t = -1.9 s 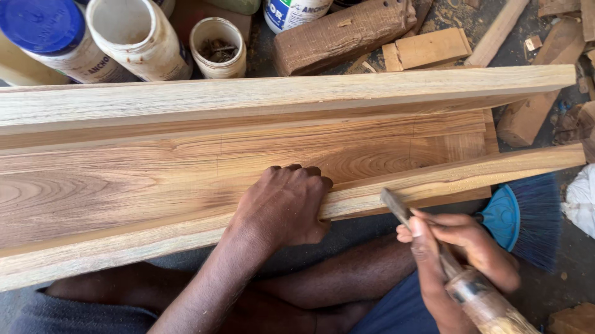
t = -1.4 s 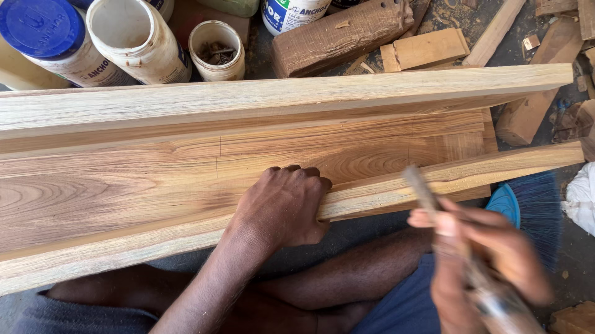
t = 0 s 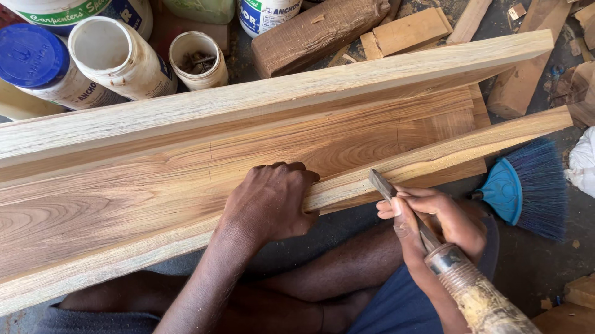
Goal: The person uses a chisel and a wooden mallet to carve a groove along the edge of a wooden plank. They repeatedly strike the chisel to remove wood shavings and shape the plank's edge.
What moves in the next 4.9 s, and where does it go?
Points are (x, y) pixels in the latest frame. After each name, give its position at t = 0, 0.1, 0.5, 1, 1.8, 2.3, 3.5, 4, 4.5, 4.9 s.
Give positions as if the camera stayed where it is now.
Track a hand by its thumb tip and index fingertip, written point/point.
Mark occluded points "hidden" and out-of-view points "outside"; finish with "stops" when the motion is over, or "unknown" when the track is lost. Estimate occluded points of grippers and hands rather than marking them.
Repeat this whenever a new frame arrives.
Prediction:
wooden-handled chisel: (448, 263) (461, 273) (456, 283) (455, 297) (475, 291) (465, 270) (469, 262) (457, 268) (451, 265) (454, 256)
left hand: (308, 217)/(306, 189) (307, 217)/(306, 191) (325, 214)/(322, 171) (339, 212)/(322, 134) (330, 209)/(306, 189) (331, 210)/(306, 192) (329, 209)/(309, 191) (328, 209)/(306, 191) (327, 204)/(306, 186) (326, 205)/(305, 187)
right hand: (402, 209)/(406, 202) (417, 199)/(394, 189) (409, 218)/(398, 212) (435, 239)/(443, 237) (434, 205)/(419, 188) (419, 219)/(420, 215) (425, 198)/(426, 182) (406, 199)/(405, 187) (394, 208)/(392, 194) (396, 201)/(395, 189)

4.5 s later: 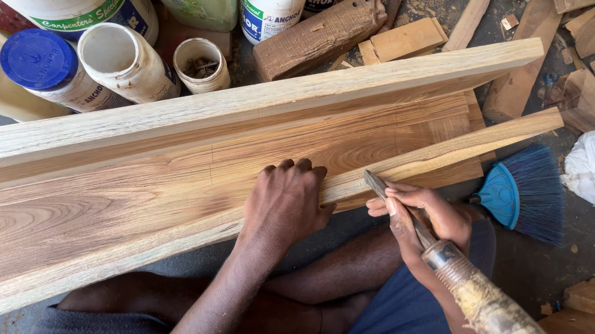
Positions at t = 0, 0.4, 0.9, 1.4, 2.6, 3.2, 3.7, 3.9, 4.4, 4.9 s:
wooden-handled chisel: (449, 263) (453, 254) (475, 255) (466, 269) (478, 268) (471, 260) (485, 258) (484, 270) (481, 272) (509, 284)
right hand: (394, 209)/(392, 195) (396, 201)/(395, 190) (423, 181)/(425, 169) (412, 199)/(409, 184) (415, 206)/(412, 190) (406, 195)/(403, 175) (421, 192)/(415, 175) (421, 206)/(412, 184) (422, 203)/(417, 191) (477, 207)/(461, 181)

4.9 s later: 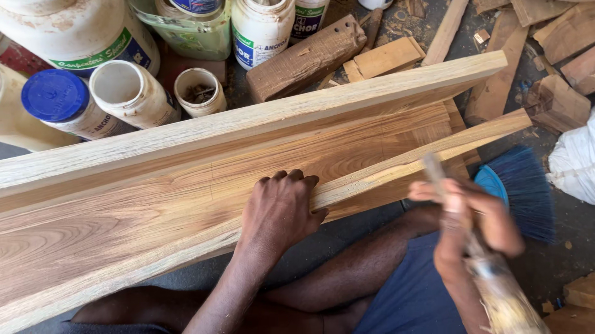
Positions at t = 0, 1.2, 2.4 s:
wooden-handled chisel: (488, 269) (468, 250) hidden
left hand: (321, 215)/(303, 195) (320, 214)/(302, 195) (320, 217)/(306, 182)
right hand: (453, 200)/(437, 178) (401, 183)/(393, 168) (485, 302)/(501, 283)

